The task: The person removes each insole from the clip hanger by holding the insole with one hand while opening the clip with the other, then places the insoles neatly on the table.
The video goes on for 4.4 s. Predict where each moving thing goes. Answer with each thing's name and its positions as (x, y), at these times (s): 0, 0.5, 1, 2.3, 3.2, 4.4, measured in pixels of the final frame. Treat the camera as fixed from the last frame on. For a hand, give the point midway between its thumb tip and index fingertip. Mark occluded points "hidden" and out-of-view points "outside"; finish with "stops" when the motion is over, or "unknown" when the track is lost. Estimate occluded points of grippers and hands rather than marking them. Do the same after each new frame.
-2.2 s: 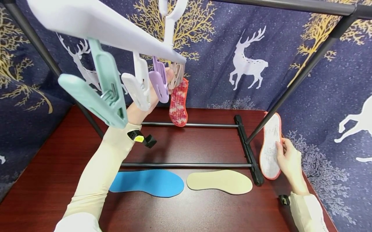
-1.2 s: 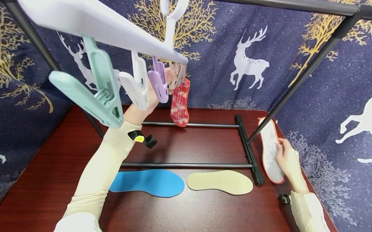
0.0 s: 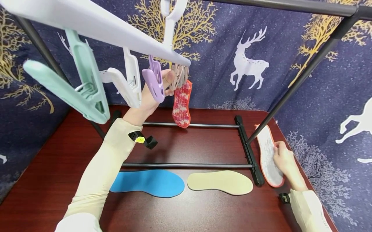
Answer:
right hand: (276, 146) (274, 148) (272, 150) (274, 155) (275, 153) (265, 151)

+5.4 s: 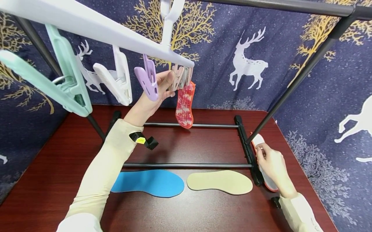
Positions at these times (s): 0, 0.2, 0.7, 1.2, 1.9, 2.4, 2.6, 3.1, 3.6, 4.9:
white clip hanger with pastel pegs: (164, 53) (164, 53) (164, 53) (164, 53) (165, 53) (163, 52) (163, 52) (162, 52) (160, 51) (156, 49)
right hand: (258, 149) (257, 149) (253, 147) (248, 145) (241, 143) (237, 141) (235, 140) (230, 138) (224, 136) (216, 135)

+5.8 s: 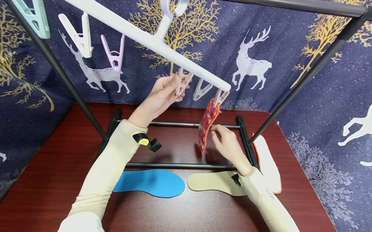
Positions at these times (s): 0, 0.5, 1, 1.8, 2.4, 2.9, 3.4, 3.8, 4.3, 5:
red patterned insole: (208, 122) (208, 122) (208, 122) (212, 117) (214, 121) (217, 121) (216, 122) (214, 122) stops
left hand: (184, 76) (184, 77) (183, 78) (183, 77) (184, 76) (187, 75) (186, 75) (182, 76) (185, 83) (198, 99)
right hand: (210, 131) (208, 129) (205, 130) (210, 123) (214, 124) (216, 124) (216, 125) stops

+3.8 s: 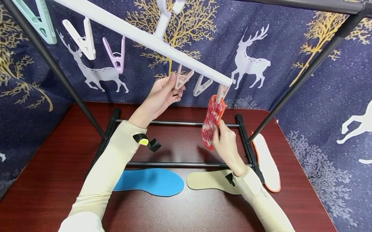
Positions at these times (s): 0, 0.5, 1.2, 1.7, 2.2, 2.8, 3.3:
red patterned insole: (212, 121) (212, 122) (211, 123) (210, 123) (208, 124) stops
left hand: (180, 75) (183, 82) (196, 98) (197, 99) (198, 99) (200, 95) (203, 91)
right hand: (214, 125) (214, 126) (213, 126) (211, 128) (209, 129) (207, 129) (206, 130)

